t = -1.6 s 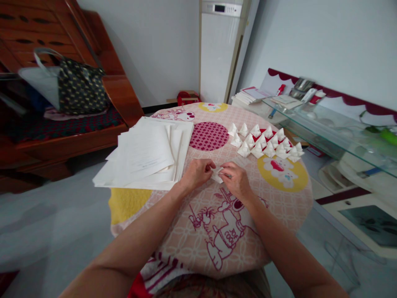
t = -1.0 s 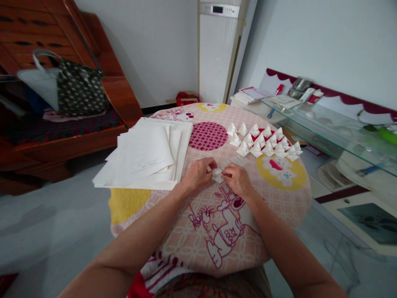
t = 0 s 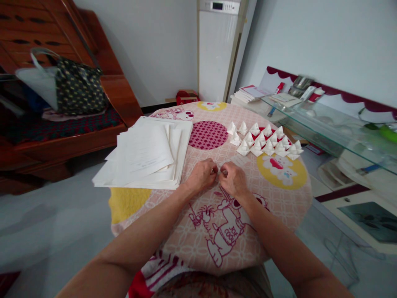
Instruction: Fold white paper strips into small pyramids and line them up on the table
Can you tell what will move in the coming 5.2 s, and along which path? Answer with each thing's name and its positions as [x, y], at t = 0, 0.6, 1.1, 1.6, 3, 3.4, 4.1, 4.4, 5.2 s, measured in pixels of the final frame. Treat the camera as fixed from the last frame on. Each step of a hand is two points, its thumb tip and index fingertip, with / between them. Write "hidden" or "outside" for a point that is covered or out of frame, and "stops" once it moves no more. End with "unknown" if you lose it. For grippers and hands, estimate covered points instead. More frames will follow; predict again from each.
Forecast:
small folded white paper pyramid: [219, 171] [222, 171] [222, 171] [221, 172] [222, 173] [219, 175] [226, 166] [253, 153] [252, 157]
left hand: [212, 173]/[216, 174] [212, 169]/[215, 172] [214, 170]/[217, 171] [213, 171]/[216, 173] [211, 158]/[213, 167] [211, 160]/[212, 168] [212, 162]/[210, 171] stops
right hand: [223, 173]/[220, 173] [229, 170]/[222, 164] [228, 169]/[225, 174] [227, 169]/[229, 176] [235, 171]/[224, 166] [231, 177]/[222, 174] [236, 173]/[233, 174] [259, 161]/[255, 162] [256, 162]/[253, 163]

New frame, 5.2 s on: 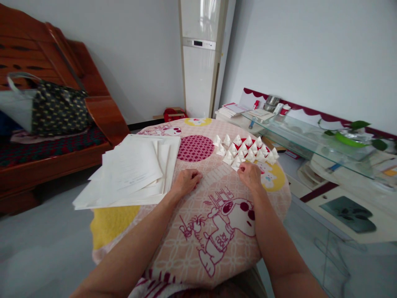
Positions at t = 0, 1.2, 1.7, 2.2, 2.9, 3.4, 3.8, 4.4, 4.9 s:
white paper sheet with printed text: [133, 166] [133, 166] [133, 166] [133, 166] [134, 161] [173, 165] [194, 172] [207, 175] [207, 180]
left hand: [201, 176]/[199, 183] [200, 175]/[200, 180] [175, 168]/[176, 163] [160, 179]/[163, 166] [151, 167]/[148, 172] [198, 177]/[191, 181] [201, 171]/[200, 180] [194, 178]/[182, 184] [189, 180]/[189, 179]
right hand: [241, 170]/[239, 171] [210, 184]/[212, 189] [212, 184]/[214, 190] [212, 184]/[215, 190] [211, 184]/[215, 190] [210, 181]/[205, 174] [215, 181]/[208, 182] [222, 176]/[223, 180] [224, 180]/[224, 182]

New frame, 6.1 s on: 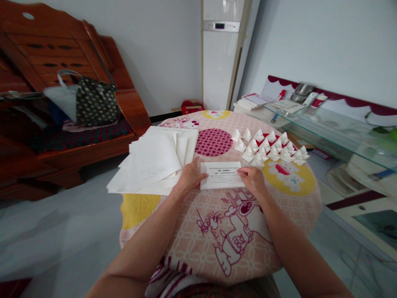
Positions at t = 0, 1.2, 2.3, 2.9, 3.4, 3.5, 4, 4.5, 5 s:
left hand: [205, 174]/[199, 158] [204, 174]/[201, 161] [219, 183]/[225, 174] [221, 188]/[226, 175] [221, 189]/[226, 174] [221, 188]/[225, 174] [222, 188]/[226, 174] [215, 190]/[223, 172] [197, 188]/[215, 173]
right hand: [240, 173]/[236, 171] [240, 172]/[237, 170] [240, 172]/[238, 171] [229, 184]/[225, 185] [233, 189]/[231, 189] [238, 188]/[236, 189] [235, 182]/[234, 183] [230, 187]/[229, 188] [235, 175]/[234, 177]

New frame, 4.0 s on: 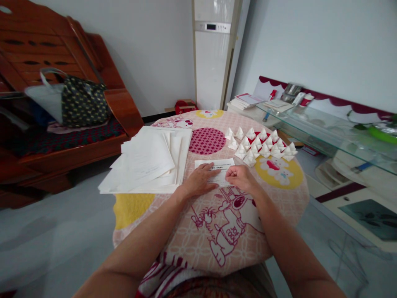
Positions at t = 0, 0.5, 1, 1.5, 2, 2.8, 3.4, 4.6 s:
white paper sheet with printed text: [216, 173] [216, 173] [217, 173] [217, 170] [221, 154] [210, 215] [222, 215] [220, 217]
left hand: [216, 185]/[220, 171] [210, 187]/[217, 170] [192, 186]/[209, 171] [202, 167]/[205, 151] [205, 163]/[203, 143] [211, 179]/[212, 179] [210, 184]/[206, 184] [214, 181]/[212, 181]
right hand: [229, 179]/[228, 180] [224, 184]/[223, 184] [228, 173]/[228, 174] [235, 165]/[235, 168] [240, 161]/[240, 161] [232, 162]/[224, 162] [219, 177]/[220, 178] [215, 180]/[217, 183]

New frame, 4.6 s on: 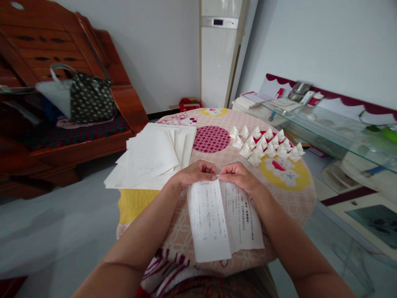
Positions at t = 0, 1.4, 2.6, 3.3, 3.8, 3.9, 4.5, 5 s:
white paper sheet with printed text: [224, 217] [225, 192] [226, 188] [227, 189] [227, 189] [228, 189] [231, 180] [231, 180]
left hand: [219, 180]/[216, 180] [207, 172]/[213, 168] [217, 182]/[215, 168] [217, 182]/[215, 168] [217, 182]/[213, 169] [218, 182]/[213, 171] [227, 191]/[223, 173] [225, 193]/[224, 174]
right hand: [219, 179]/[221, 182] [247, 173]/[247, 174] [251, 170]/[248, 171] [253, 176]/[253, 179] [255, 178]/[257, 182] [254, 181]/[258, 186] [258, 174]/[260, 176] [259, 174]/[260, 177]

